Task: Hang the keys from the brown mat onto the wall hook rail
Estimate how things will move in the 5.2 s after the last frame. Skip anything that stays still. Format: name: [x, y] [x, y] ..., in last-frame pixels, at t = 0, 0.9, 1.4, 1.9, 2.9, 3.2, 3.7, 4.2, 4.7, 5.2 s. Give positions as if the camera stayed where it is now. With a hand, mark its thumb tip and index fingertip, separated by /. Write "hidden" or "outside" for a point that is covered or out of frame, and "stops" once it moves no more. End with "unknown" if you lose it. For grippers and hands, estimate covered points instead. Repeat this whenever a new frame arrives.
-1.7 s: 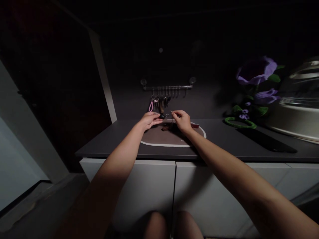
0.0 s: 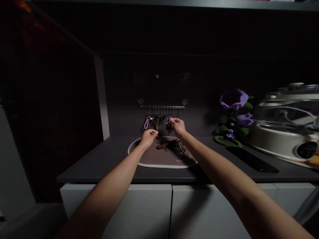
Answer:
left hand: [159, 132]/[158, 133] [158, 134]/[158, 135] [158, 134]/[158, 135] [158, 135]/[159, 136] [162, 143]/[162, 142] [162, 142]/[162, 143] [164, 144]/[163, 146] [159, 135]/[159, 137] [161, 133]/[160, 133] [163, 133]/[160, 132]
right hand: [169, 116]/[170, 121] [168, 112]/[167, 115] [168, 115]/[168, 117] [168, 118]/[168, 118] [168, 137]/[165, 137] [167, 137]/[165, 138] [167, 138]/[164, 138] [165, 138]/[163, 138] [165, 135]/[163, 135] [165, 134]/[165, 135]

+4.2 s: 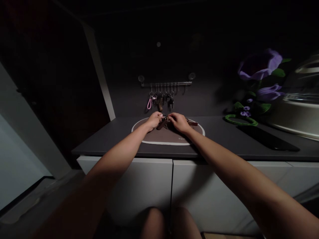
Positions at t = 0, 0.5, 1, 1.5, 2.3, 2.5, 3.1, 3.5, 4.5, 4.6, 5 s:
key bunch with dark brown strap: [164, 122] [164, 120] [166, 121] [168, 119] [169, 115] [171, 113] [176, 101] stops
left hand: [162, 115]/[163, 117] [164, 112]/[163, 112] [166, 112]/[164, 111] [167, 113]/[166, 115] [166, 108]/[166, 110] [164, 108]/[165, 113] [163, 112]/[163, 115] [164, 113]/[164, 116] [163, 113]/[163, 117] [163, 114]/[163, 117] [165, 112]/[166, 114]
right hand: [169, 117]/[167, 118] [169, 114]/[167, 115] [169, 112]/[169, 114] [170, 110]/[170, 113] [170, 108]/[171, 110] [174, 104]/[175, 106] [180, 91]/[180, 90] [177, 91]/[177, 89] [177, 94]/[178, 94] [178, 94]/[179, 94] [183, 92]/[183, 91]

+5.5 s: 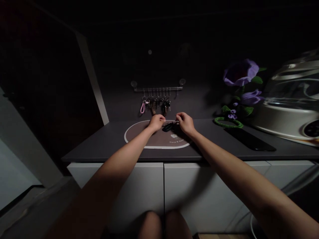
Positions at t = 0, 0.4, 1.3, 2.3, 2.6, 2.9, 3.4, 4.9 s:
key bunch with black-green tag and loop: [171, 126] [173, 127] [171, 124] [176, 121] [174, 121] [172, 125] [167, 123] [177, 104]
left hand: [165, 121]/[166, 121] [172, 129]/[169, 127] [163, 117]/[165, 120] [166, 119]/[168, 116] [167, 115]/[168, 114] [170, 117]/[170, 117] [165, 112]/[165, 113] [160, 113]/[161, 117]
right hand: [177, 116]/[176, 117] [178, 117]/[177, 118] [176, 119]/[174, 119] [179, 111]/[179, 112] [177, 112]/[176, 113] [172, 115]/[172, 116] [171, 115]/[170, 113] [175, 94]/[176, 96]

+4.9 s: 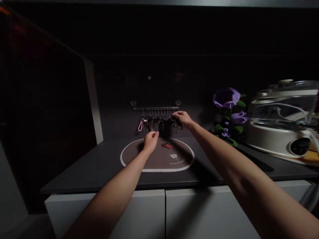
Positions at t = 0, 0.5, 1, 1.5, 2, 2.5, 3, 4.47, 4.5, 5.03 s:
left hand: [158, 132]/[158, 135] [159, 132]/[159, 136] [159, 133]/[159, 137] [158, 133]/[159, 137] [160, 136]/[160, 138] [160, 140]/[162, 140] [158, 142]/[162, 141] [161, 135]/[163, 136] [162, 135]/[164, 136] [162, 134]/[164, 131]
right hand: [172, 114]/[173, 116] [170, 112]/[169, 113] [170, 114]/[170, 114] [171, 115]/[170, 116] [171, 128]/[169, 128] [165, 148]/[166, 145] [165, 147]/[162, 145] [165, 138]/[164, 139] stops

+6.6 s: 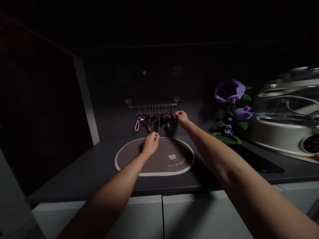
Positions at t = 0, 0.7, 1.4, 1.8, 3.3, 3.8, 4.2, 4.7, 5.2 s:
key bunch with black-green tag and loop: [168, 121] [168, 121] [168, 121] [168, 121] [164, 110] [164, 122] [164, 135] [163, 146] hidden
key with red tag: [174, 117] [174, 118] [174, 118] [174, 118] [174, 110] hidden hidden hidden hidden
keys with pink loop: [137, 125] [137, 125] [137, 125] [137, 125] [152, 113] [150, 103] [148, 134] [141, 147] hidden
keys with tan tag: [149, 127] [149, 127] [149, 127] [149, 127] hidden hidden [154, 141] [143, 156] [143, 156]
left hand: [158, 136]/[159, 137] [161, 140]/[158, 130] [145, 168]/[130, 136] [146, 156]/[133, 130] [148, 106]/[152, 107] [148, 96]/[148, 97] [152, 128]/[150, 127] [143, 148]/[142, 140] [127, 119]/[125, 142]
right hand: [175, 113]/[174, 113] [176, 130]/[176, 128] [171, 161]/[184, 132] [172, 153]/[170, 133] [167, 104]/[164, 106] unknown

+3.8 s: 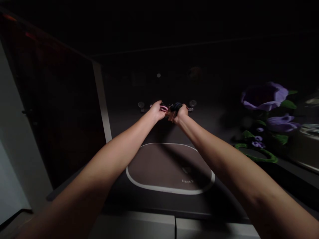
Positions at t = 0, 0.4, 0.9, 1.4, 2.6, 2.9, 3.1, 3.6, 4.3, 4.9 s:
key bunch with black-green tag and loop: [177, 129] [177, 144] [176, 156] hidden [188, 159] stops
keys with pink loop: [163, 108] [161, 141] [152, 155] hidden hidden hidden [150, 151] [151, 147] [151, 142] [153, 146]
keys with tan tag: hidden [167, 150] [153, 165] stops
left hand: [161, 101]/[161, 102] [165, 135]/[163, 135] [155, 158]/[154, 148] [140, 127]/[137, 153] [150, 146]/[152, 145] [152, 152]/[152, 150] [152, 152]/[152, 152] [150, 145]/[151, 145] [150, 141]/[151, 138] [150, 142]/[152, 139]

